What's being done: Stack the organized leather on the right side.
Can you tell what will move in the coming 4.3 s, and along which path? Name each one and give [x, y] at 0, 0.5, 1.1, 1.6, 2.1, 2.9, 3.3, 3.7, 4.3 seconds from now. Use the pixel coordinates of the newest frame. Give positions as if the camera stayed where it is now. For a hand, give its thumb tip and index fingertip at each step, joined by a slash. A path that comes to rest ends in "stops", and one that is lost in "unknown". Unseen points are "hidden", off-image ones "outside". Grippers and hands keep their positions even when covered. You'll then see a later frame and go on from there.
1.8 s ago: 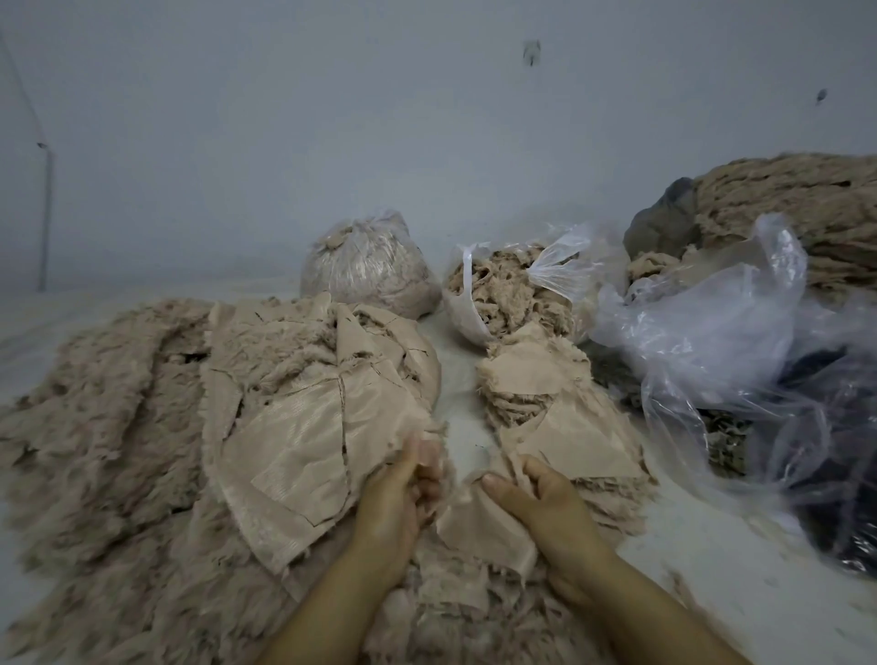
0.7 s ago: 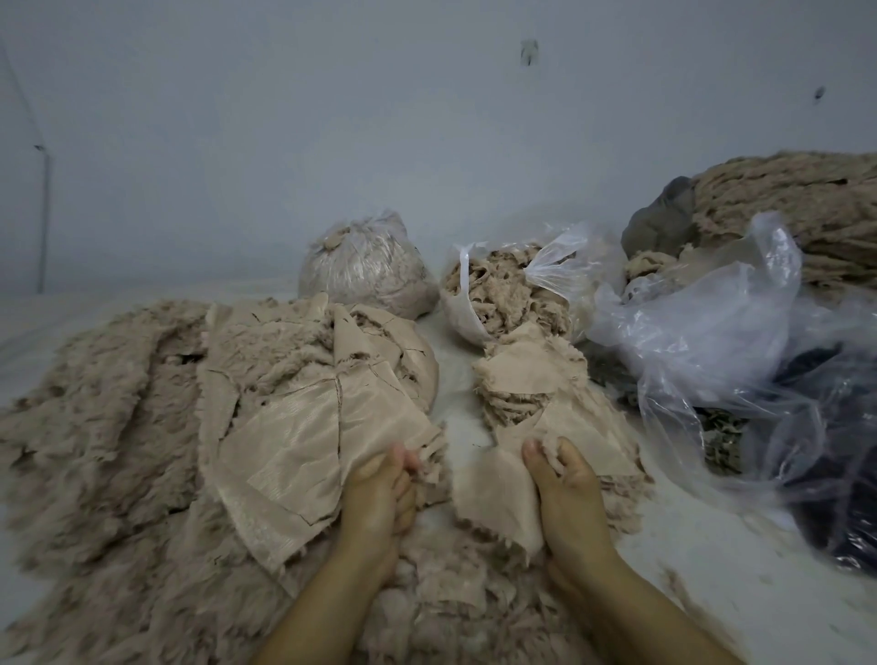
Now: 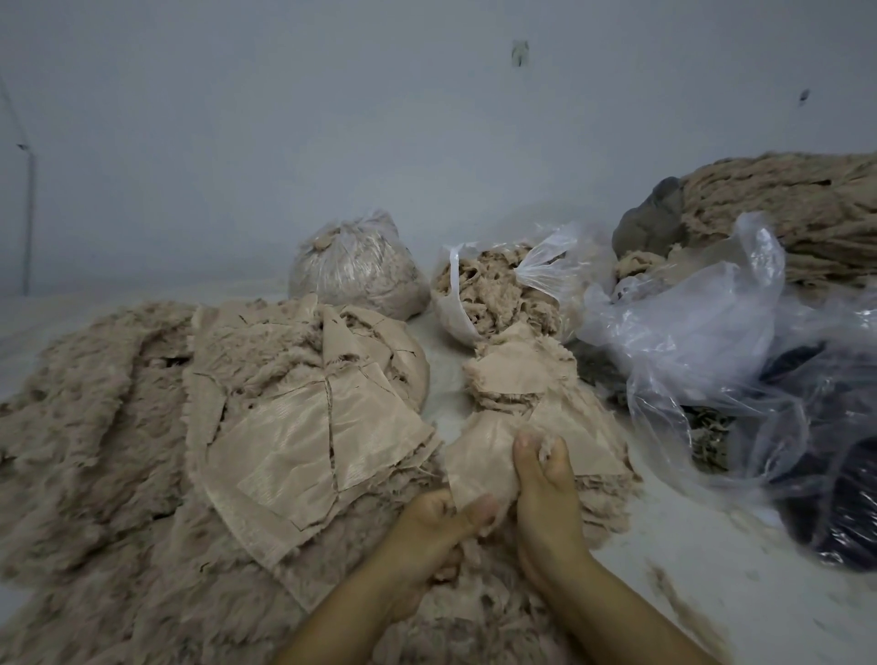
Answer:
stack of beige leather pieces: [592, 459] [592, 459] [592, 459] [592, 459] [567, 471] [540, 324] [524, 350] stops
small beige leather piece: [485, 461] [494, 464] [527, 424] [548, 434] hidden hidden hidden hidden hidden
left hand: [495, 497]/[491, 524] [464, 464]/[493, 498] [475, 409]/[483, 426] [495, 414]/[491, 453] [520, 460]/[515, 442] [506, 332]/[507, 321] [496, 354]/[499, 364] [478, 452]/[488, 461] [438, 549]/[438, 567]
right hand: [520, 431]/[511, 433] [517, 423]/[496, 425] [552, 361]/[555, 401] [576, 401]/[598, 419] [548, 447]/[554, 441] [542, 289]/[548, 294] [530, 365]/[528, 365] [497, 439]/[484, 432] [418, 458]/[423, 488]

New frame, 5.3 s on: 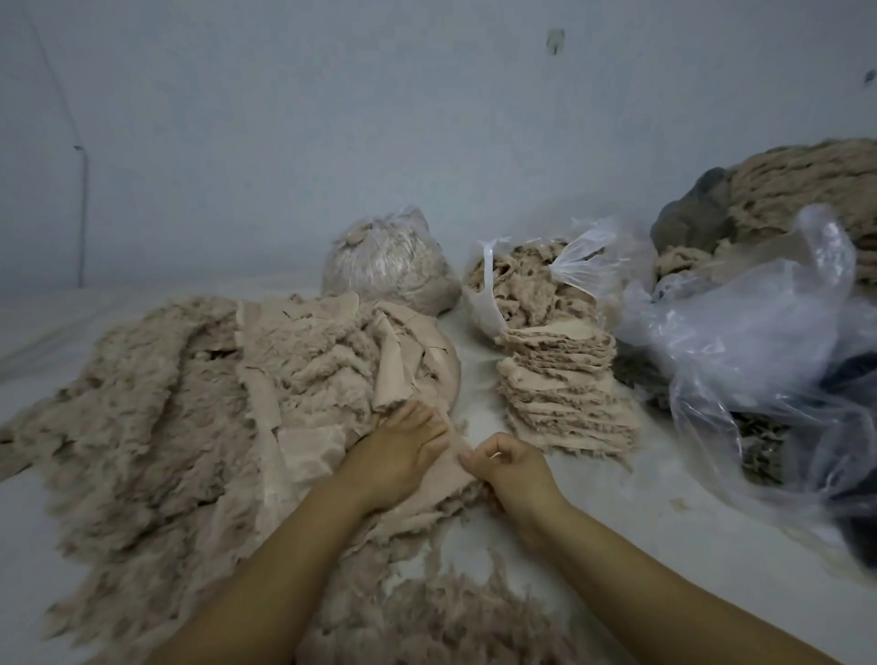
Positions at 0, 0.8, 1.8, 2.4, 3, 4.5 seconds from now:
small beige leather piece: hidden hidden [556, 492] [619, 451] [608, 491] hidden
small beige leather piece: hidden hidden [534, 529] [534, 529] [534, 529] [538, 473]
left hand: [443, 429]/[449, 422] [508, 428]/[510, 444] [494, 430]/[499, 423] [524, 515]/[522, 468] [520, 502]/[515, 460] [526, 425]/[528, 426]
right hand: [454, 452]/[475, 468] [533, 434]/[530, 437] [556, 471]/[567, 466] [633, 404]/[629, 410] [650, 456]/[652, 455] [529, 411]/[525, 438]

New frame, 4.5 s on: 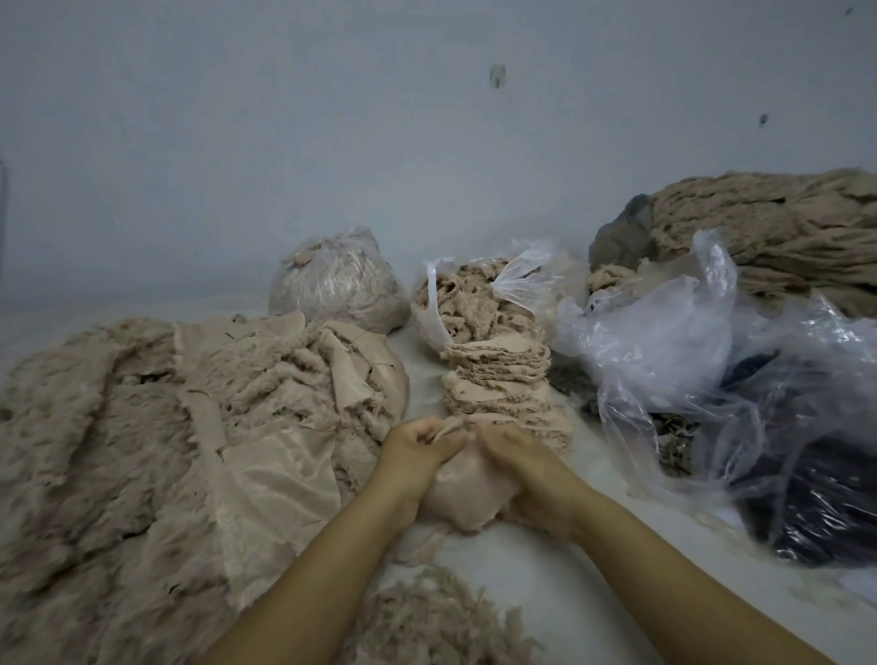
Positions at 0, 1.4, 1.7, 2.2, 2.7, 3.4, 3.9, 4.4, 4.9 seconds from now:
large pre-cut beige leather sheet: [290, 409] [312, 388] stops
small beige leather piece: [469, 480] [549, 508] stops
small beige leather piece: [281, 483] [353, 516] [363, 503] [356, 534] [403, 516] [418, 525] [439, 515] [411, 555] [444, 497]
left hand: [466, 436]/[466, 436] [343, 431]/[338, 440] [393, 430]/[386, 458] [401, 434]/[391, 465] [420, 513]/[405, 480] [419, 497]/[399, 480] [380, 488]/[370, 498] [432, 464]/[439, 478] [441, 450]/[456, 480]
right hand: [465, 422]/[464, 448] [402, 516]/[419, 534] [401, 458]/[382, 487] [383, 462]/[368, 496] [416, 461]/[394, 468] [426, 471]/[413, 463] [439, 472]/[427, 472] [411, 493]/[396, 503] [460, 463]/[456, 461]

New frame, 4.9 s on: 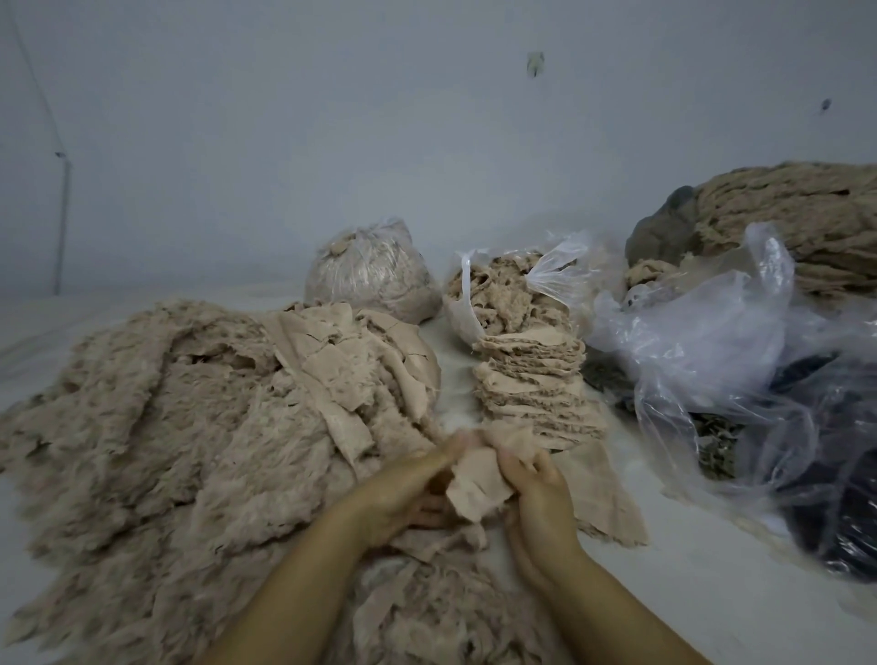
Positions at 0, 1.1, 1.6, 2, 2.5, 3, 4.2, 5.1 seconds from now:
large pre-cut beige leather sheet: [354, 367] [354, 367] [354, 367] [354, 367] [343, 367] [361, 365] [319, 464] [326, 395]
small beige leather piece: [480, 480] [488, 492] [536, 454] [590, 490] stops
left hand: [475, 436]/[488, 468] [468, 433]/[467, 430] [424, 423]/[426, 454] [371, 423]/[362, 431] [334, 409]/[349, 422] [383, 391]/[389, 406] [192, 460]/[207, 474] [359, 453]/[375, 412]
right hand: [492, 451]/[488, 449] [490, 441]/[479, 458] [559, 409]/[542, 428] [488, 437]/[486, 449] [361, 445]/[365, 472] [382, 428]/[375, 458] [423, 653]/outside [364, 485]/[399, 503]

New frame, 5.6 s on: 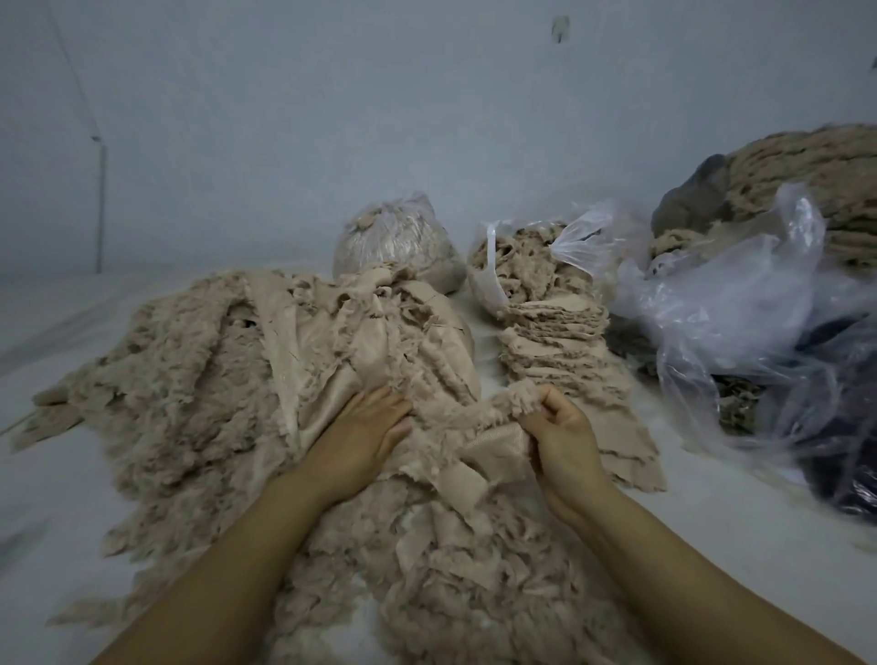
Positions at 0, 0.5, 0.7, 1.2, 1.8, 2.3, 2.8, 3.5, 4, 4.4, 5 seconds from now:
large pre-cut beige leather sheet: [367, 350] [372, 357] [372, 357] [372, 357] [372, 357] [372, 357] [368, 356] [370, 342] [377, 337] [388, 332] [388, 332]
small beige leather piece: [486, 439] [485, 423] [486, 462] [440, 455] [569, 403] [603, 422] stops
small beige leather piece: hidden hidden hidden hidden hidden hidden [379, 451] [380, 454] [427, 454] [439, 447] [475, 419]
left hand: [407, 417]/[414, 392] [510, 425]/[467, 369] [464, 402]/[475, 406] [448, 380]/[450, 399] [475, 401]/[469, 393] [431, 500]/[437, 494] [373, 394]/[383, 394] [370, 394]/[380, 370] [383, 379]/[394, 367] [440, 405]/[451, 409] [410, 409]/[390, 429]
right hand: [509, 411]/[508, 405] [506, 394]/[501, 402] [498, 421]/[504, 431] [528, 414]/[521, 467] [589, 370]/[588, 396] [445, 523]/[479, 527] [385, 393]/[393, 418] [395, 416]/[416, 424] [470, 432]/[456, 430] [462, 381]/[428, 412] [516, 380]/[515, 386]

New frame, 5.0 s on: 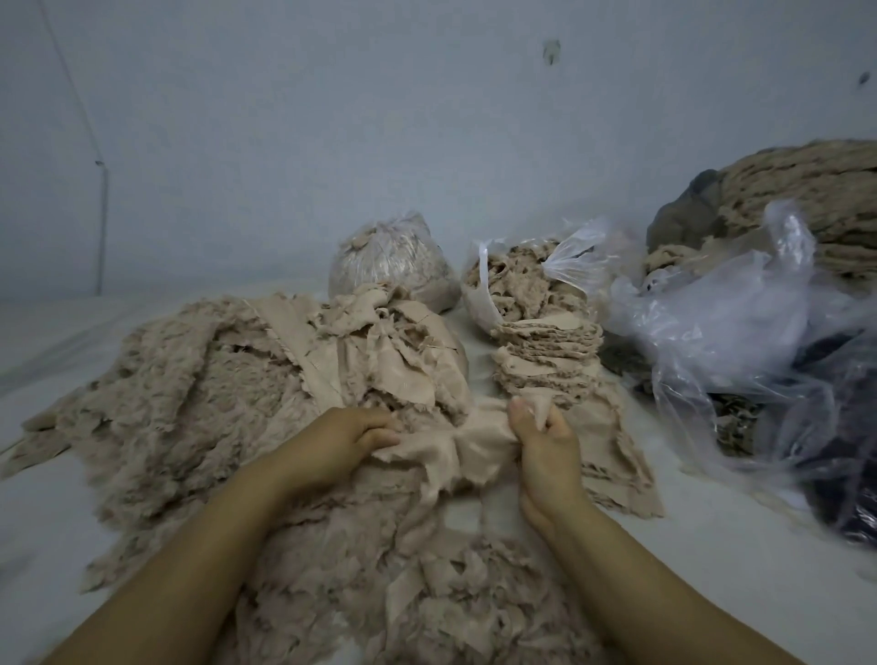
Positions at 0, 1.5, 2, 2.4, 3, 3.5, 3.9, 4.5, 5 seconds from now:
large pre-cut beige leather sheet: [377, 357] [377, 356] [363, 354] [365, 357] [359, 353] [359, 344] [363, 333] [367, 328] [367, 326]
small beige leather piece: [466, 443] [599, 445] stops
small beige leather piece: hidden hidden [461, 413] [481, 421] [471, 426] [472, 425] [486, 446] [447, 396] [478, 435]
left hand: [399, 433]/[378, 455] [404, 372]/[399, 383] [443, 388]/[453, 405] [446, 436]/[447, 434] [445, 407]/[468, 406] [438, 393]/[451, 399] [493, 404]/[490, 409] [427, 351]/[425, 372] [483, 389]/[484, 398]
right hand: [506, 402]/[505, 408] [511, 410]/[509, 431] [443, 402]/[436, 406] [517, 402]/[508, 398] [498, 420]/[493, 442] [484, 402]/[478, 402] [505, 391]/[507, 420] [478, 446]/[506, 455] [499, 402]/[502, 426]

